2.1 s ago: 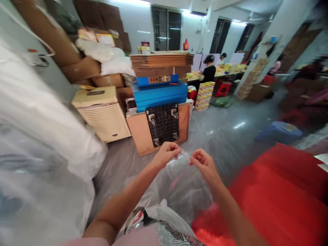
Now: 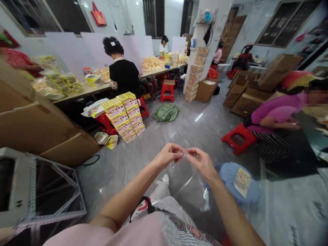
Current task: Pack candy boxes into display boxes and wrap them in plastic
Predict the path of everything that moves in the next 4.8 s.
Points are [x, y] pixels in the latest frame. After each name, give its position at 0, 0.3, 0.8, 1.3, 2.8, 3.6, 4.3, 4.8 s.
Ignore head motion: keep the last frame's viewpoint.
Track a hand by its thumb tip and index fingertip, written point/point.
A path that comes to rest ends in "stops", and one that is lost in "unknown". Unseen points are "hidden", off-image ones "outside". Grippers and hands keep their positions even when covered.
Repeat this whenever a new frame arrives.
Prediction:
clear plastic bag: [189, 188] [190, 124] [195, 88] [194, 71] [184, 58] [171, 55] [162, 56] [155, 56]
left hand: [187, 155]/[187, 155] [189, 110]/[188, 112] [193, 81]/[193, 82] [191, 68]/[191, 69] [179, 54]/[178, 54] [169, 52]/[168, 53] [159, 53]/[159, 55] [153, 53]/[152, 54]
right hand: [187, 154]/[187, 152] [189, 107]/[189, 111] [195, 80]/[196, 82] [192, 65]/[192, 67] [179, 54]/[178, 54] [168, 52]/[167, 53] [159, 54]/[158, 54] [153, 53]/[153, 54]

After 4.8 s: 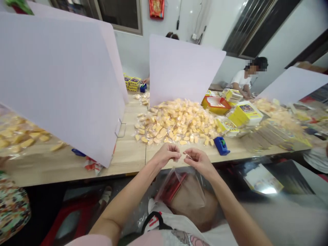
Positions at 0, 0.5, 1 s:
clear plastic bag: [182, 186] [189, 166] [229, 148]
left hand: [183, 158]/[181, 156] [188, 150]/[184, 156] [225, 138]/[223, 138]
right hand: [184, 158]/[185, 155] [198, 140]/[199, 144] [233, 128]/[231, 128]

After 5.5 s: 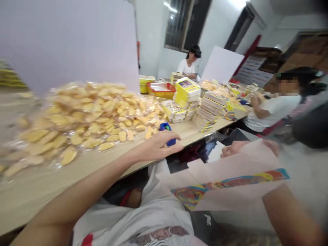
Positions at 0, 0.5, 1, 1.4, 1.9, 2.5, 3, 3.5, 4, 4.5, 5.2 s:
colorful cardboard display box: hidden [170, 169] [144, 165] [107, 177] [89, 237] [116, 179] [113, 184] [116, 186] [115, 182] [112, 188] [126, 210]

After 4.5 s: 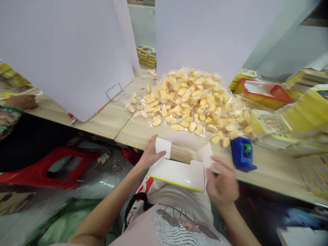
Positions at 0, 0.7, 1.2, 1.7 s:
colorful cardboard display box: [180, 166] [180, 189] [182, 193] [183, 206]
left hand: [164, 150]/[160, 136] [168, 175]/[165, 157] [172, 183]/[170, 160] [172, 174]/[172, 173]
right hand: [204, 168]/[207, 160] [201, 178]/[200, 167] [186, 183]/[187, 170] [192, 189]/[192, 180]

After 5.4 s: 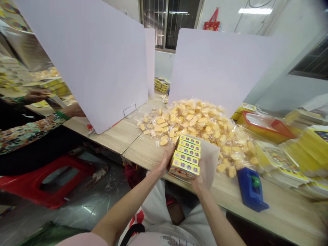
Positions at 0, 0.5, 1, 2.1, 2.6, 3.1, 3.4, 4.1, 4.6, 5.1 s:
colorful cardboard display box: [195, 163] [188, 157] [188, 160] stops
stack of yellow candy boxes: [187, 157] [179, 151] [178, 146] stops
stack of yellow candy boxes: hidden hidden outside outside outside [245, 166] [241, 172] [223, 165] stops
right hand: [203, 158]/[191, 154] [200, 153]/[185, 150] outside outside unknown

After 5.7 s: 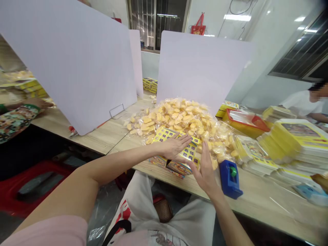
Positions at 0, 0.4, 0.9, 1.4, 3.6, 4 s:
clear plastic bag: [295, 215] [295, 215] [295, 215] [295, 215] [295, 215] outside
colorful cardboard display box: [174, 161] [174, 161] [174, 161] [176, 161] [189, 156] [189, 156]
stack of yellow candy boxes: [164, 141] [164, 141] [164, 141] [165, 150] [175, 141] [175, 141]
stack of yellow candy boxes: [189, 152] [184, 156] [187, 151] [188, 154] [187, 135] [187, 135]
left hand: [188, 164]/[193, 142] [174, 161]/[183, 141] [169, 153]/[169, 135] [147, 147]/[155, 141] unknown
right hand: [189, 160]/[203, 143] [175, 148]/[185, 136] [171, 151]/[182, 137] unknown

